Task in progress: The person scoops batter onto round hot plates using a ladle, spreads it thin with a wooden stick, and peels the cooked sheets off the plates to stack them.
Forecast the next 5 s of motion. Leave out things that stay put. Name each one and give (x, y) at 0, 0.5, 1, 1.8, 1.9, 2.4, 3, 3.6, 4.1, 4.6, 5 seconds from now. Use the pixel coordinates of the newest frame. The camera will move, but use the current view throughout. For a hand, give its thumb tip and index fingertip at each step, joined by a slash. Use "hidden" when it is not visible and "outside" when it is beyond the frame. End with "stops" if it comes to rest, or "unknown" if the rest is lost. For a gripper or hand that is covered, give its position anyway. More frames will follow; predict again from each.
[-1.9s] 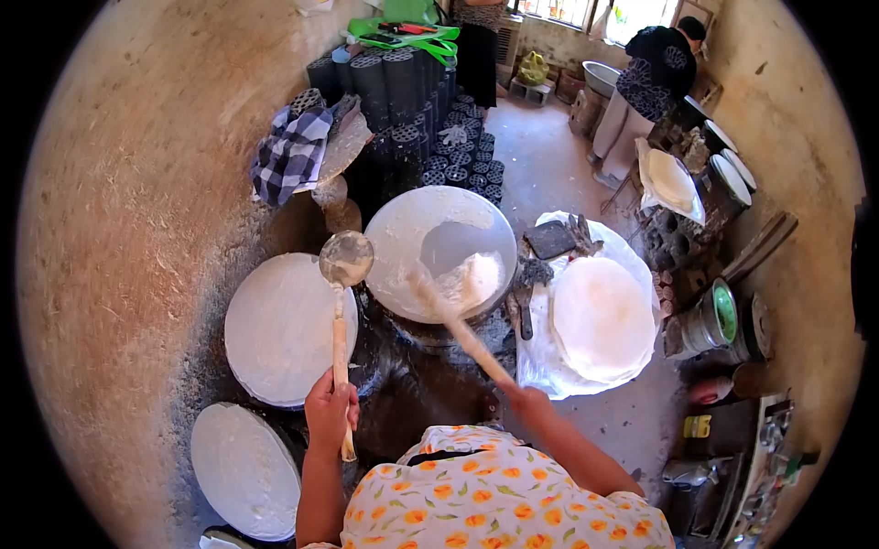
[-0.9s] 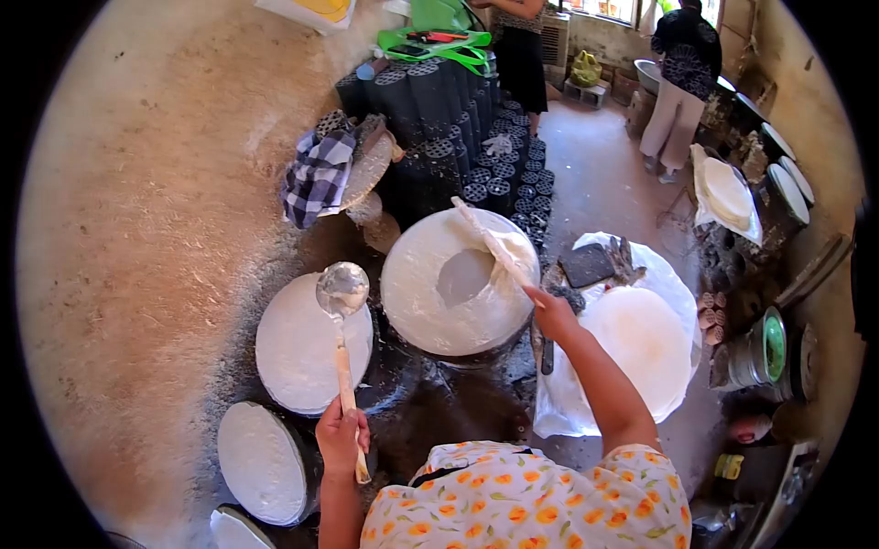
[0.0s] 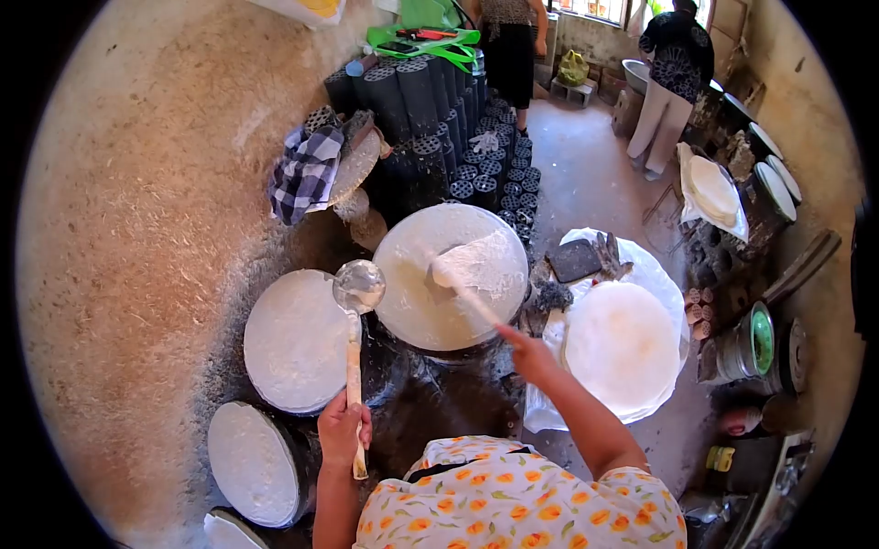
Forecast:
metal ladle with wooden handle: (354, 360) (356, 372) (376, 354) (374, 374) (357, 382) (351, 396) (319, 401) outside outside outside outside
long flat wooden stick: (481, 307) (468, 304) (489, 261) (452, 339) (416, 311) (484, 338) (460, 307) (371, 349) (320, 445) outside outside
left hand: (359, 407)/(365, 399) (360, 419)/(367, 407) (378, 392)/(383, 396) (369, 408)/(378, 404) (354, 422)/(367, 411) (344, 434)/(360, 422) (316, 433)/(331, 423) outside outside outside outside
right hand: (517, 357)/(498, 331) (519, 345)/(498, 322) (524, 316)/(511, 289) (504, 406)/(484, 373) (510, 394)/(486, 363) (524, 410)/(508, 383) (518, 367)/(498, 341) (407, 367)/(377, 350) (373, 451)/(340, 444) outside/(320, 547) outside

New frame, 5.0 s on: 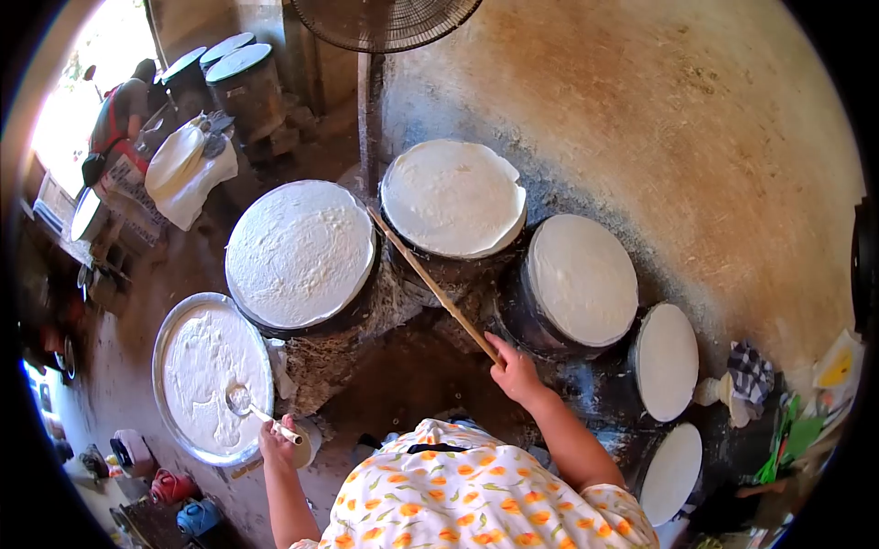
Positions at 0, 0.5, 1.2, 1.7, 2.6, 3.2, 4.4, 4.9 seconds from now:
long flat wooden stick: (438, 291) (502, 200) (400, 163) (651, 200) outside outside (450, 447) (448, 457)
thin round cooked sheet: (453, 196) (450, 199) (460, 164) (572, 310) outside stops
left hand: (266, 420)/(276, 419) (304, 466)/(311, 461) (303, 478)/(308, 472) (360, 412)/(367, 417) (508, 464)/(507, 466) (455, 430)/(455, 430) (406, 298)/(414, 290) (403, 291)/(399, 300)
right hand: (494, 364)/(490, 335) (501, 248)/(495, 247) (503, 191)/(490, 183) (648, 320)/(638, 289) outside outside (466, 510)/(468, 498) (460, 515)/(462, 505)

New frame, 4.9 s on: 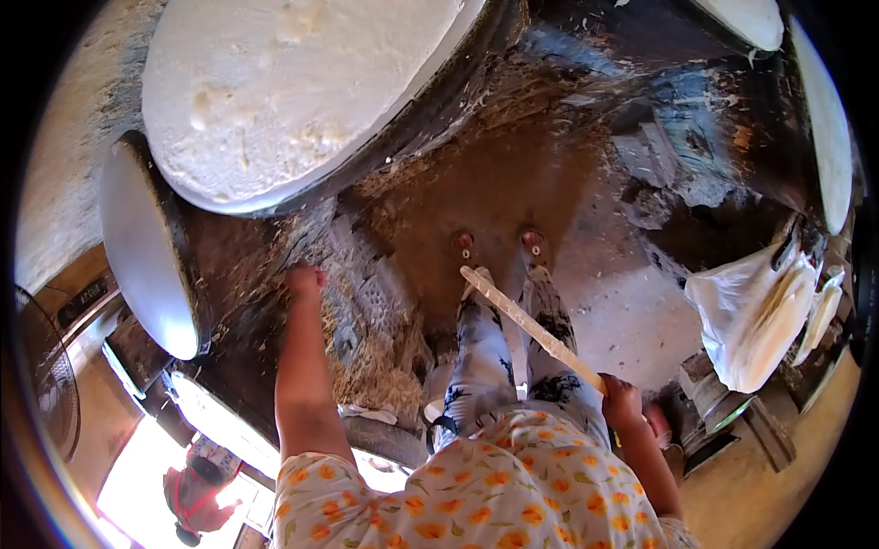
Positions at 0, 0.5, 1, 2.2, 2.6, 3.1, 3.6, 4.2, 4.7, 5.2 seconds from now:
metal ladle with wooden handle: (400, 468) (400, 468) (400, 468) (400, 468) (392, 480) (406, 496) (370, 493) outside outside outside
long flat wooden stick: (537, 332) (529, 335) (528, 327) (217, 328) (239, 457) (238, 456) (233, 460) (213, 433) (276, 453) (243, 451)
left hand: (300, 257)/(312, 263) (309, 253)/(316, 253) (309, 255)/(313, 256) (473, 470)/(478, 461) (395, 481)/(400, 475) (411, 497)/(414, 501) (373, 498)/(375, 500) outside outside outside
right hand: (608, 392)/(601, 377) (598, 389)/(590, 375) (597, 384)/(588, 369) (434, 368)/(353, 359) (280, 457)/(260, 455) (291, 473)/(264, 469) (292, 482)/(261, 479) (236, 424)/(226, 421) (321, 450)/(302, 455) (270, 442)/(258, 449)

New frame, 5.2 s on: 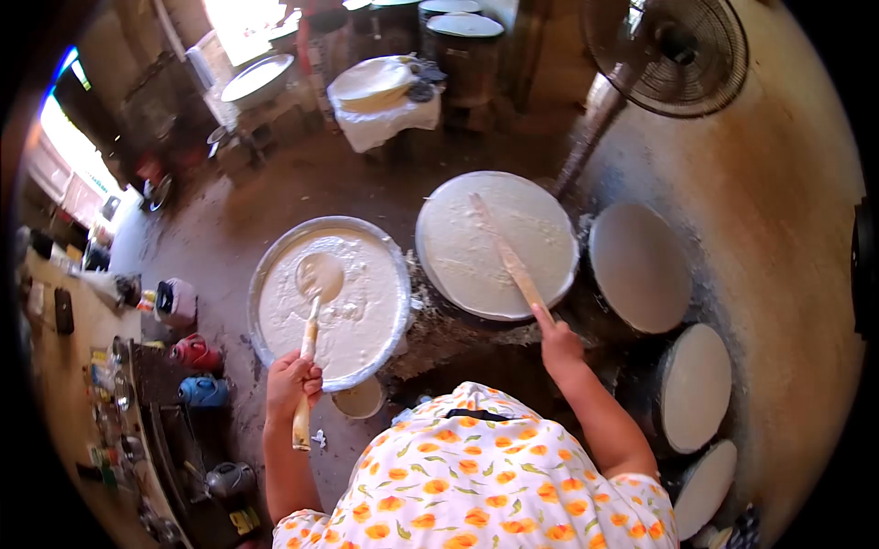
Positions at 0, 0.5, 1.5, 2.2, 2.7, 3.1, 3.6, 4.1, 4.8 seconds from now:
metal ladle with wooden handle: (309, 343) (397, 256) (658, 274) (667, 247) (691, 181) (651, 206) (593, 226) (575, 218) (566, 220)
long flat wooden stick: (515, 268) (504, 263) (675, 341) (676, 335) (673, 337) (682, 284) (667, 294) (679, 306) (640, 265)
left hand: (309, 356)/(312, 359) (407, 289)/(413, 292) (653, 280)/(664, 270) (662, 257)/(679, 245) (699, 203)/(707, 185) (662, 218)/(668, 218) (597, 236)/(604, 231) (576, 228)/(583, 218) (579, 236)/(581, 228)
right hand: (551, 333)/(536, 308) (557, 362)/(549, 338) (641, 404)/(663, 382) (638, 407)/(661, 384) (638, 406)/(659, 384) (664, 328)/(676, 308) (650, 333)/(660, 313) (660, 341)/(673, 321) (643, 323)/(644, 298)

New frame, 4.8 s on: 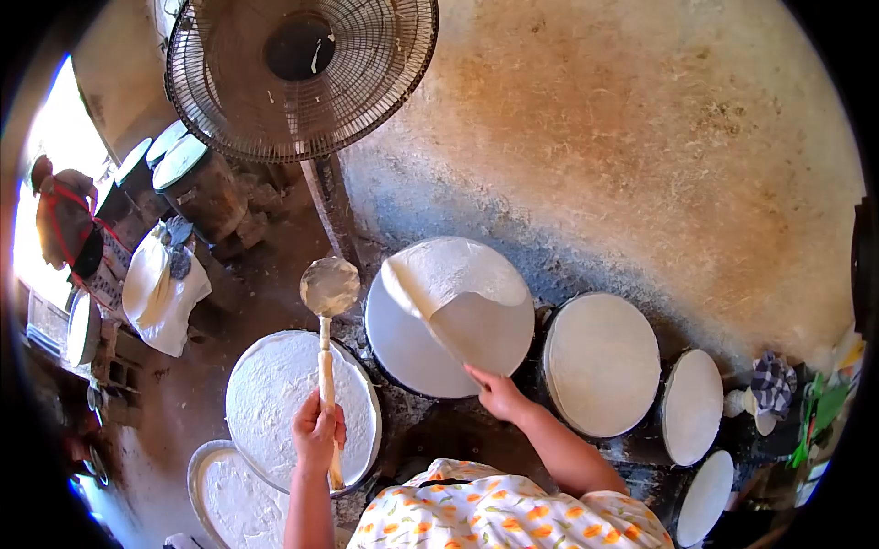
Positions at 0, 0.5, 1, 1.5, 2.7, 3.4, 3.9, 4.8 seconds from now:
metal ladle with wooden handle: (325, 365) (323, 375) (343, 382) (343, 409) (377, 434) (316, 468) (331, 461) (349, 449)
long flat wooden stick: (439, 332) (452, 336) (454, 300) (461, 351) (489, 397) (441, 411) (526, 393) (525, 342)
left hand: (330, 407)/(331, 388) (333, 415)/(335, 401) (359, 426)/(357, 408) (363, 449)/(354, 428) (390, 471)/(391, 457) (325, 504)/(324, 484) (335, 495)/(340, 481) (353, 488)/(357, 473)
right hand: (485, 386)/(466, 365) (522, 374)/(501, 356) (515, 341)/(494, 321) (538, 364)/(506, 353) (565, 420)/(546, 410) (486, 469)/(471, 452) (534, 457)/(531, 434) (530, 400)/(529, 381)

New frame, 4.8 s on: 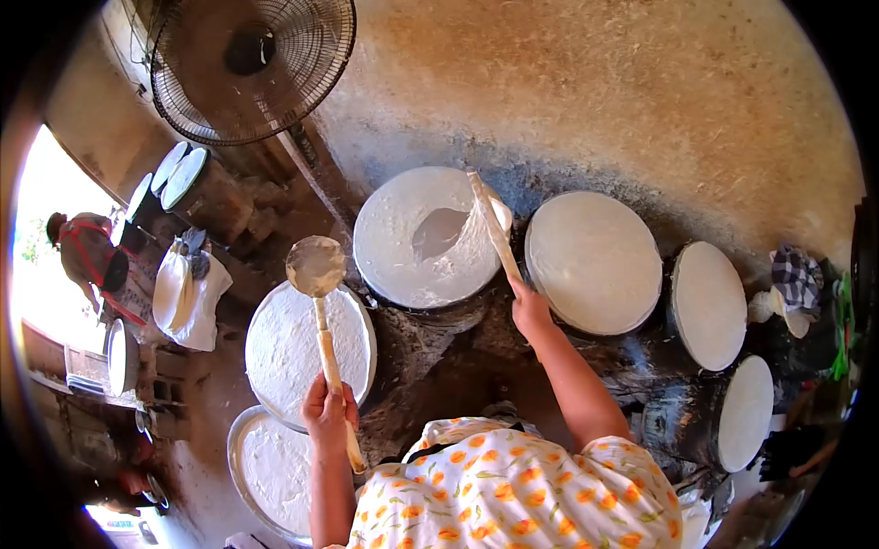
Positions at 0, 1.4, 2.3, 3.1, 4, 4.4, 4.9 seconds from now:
metal ladle with wooden handle: (327, 347) (358, 325) (347, 339) (237, 490) (327, 492) (338, 496) (338, 496)
long flat wooden stick: (500, 243) (481, 234) (403, 276) (403, 317) (330, 324) (360, 416) (367, 448)
left hand: (334, 388)/(338, 373) (362, 358)/(371, 358) (353, 370)/(362, 368) (247, 499)/(255, 502) (350, 501)/(354, 497) (386, 514)/(389, 513) (389, 541)/(392, 538)
right hand: (519, 302)/(513, 282) (509, 294)/(496, 265) (496, 352)/(471, 325) (470, 365)/(444, 341) (388, 354)/(363, 337) (450, 436)/(417, 425) (463, 463)/(431, 456)

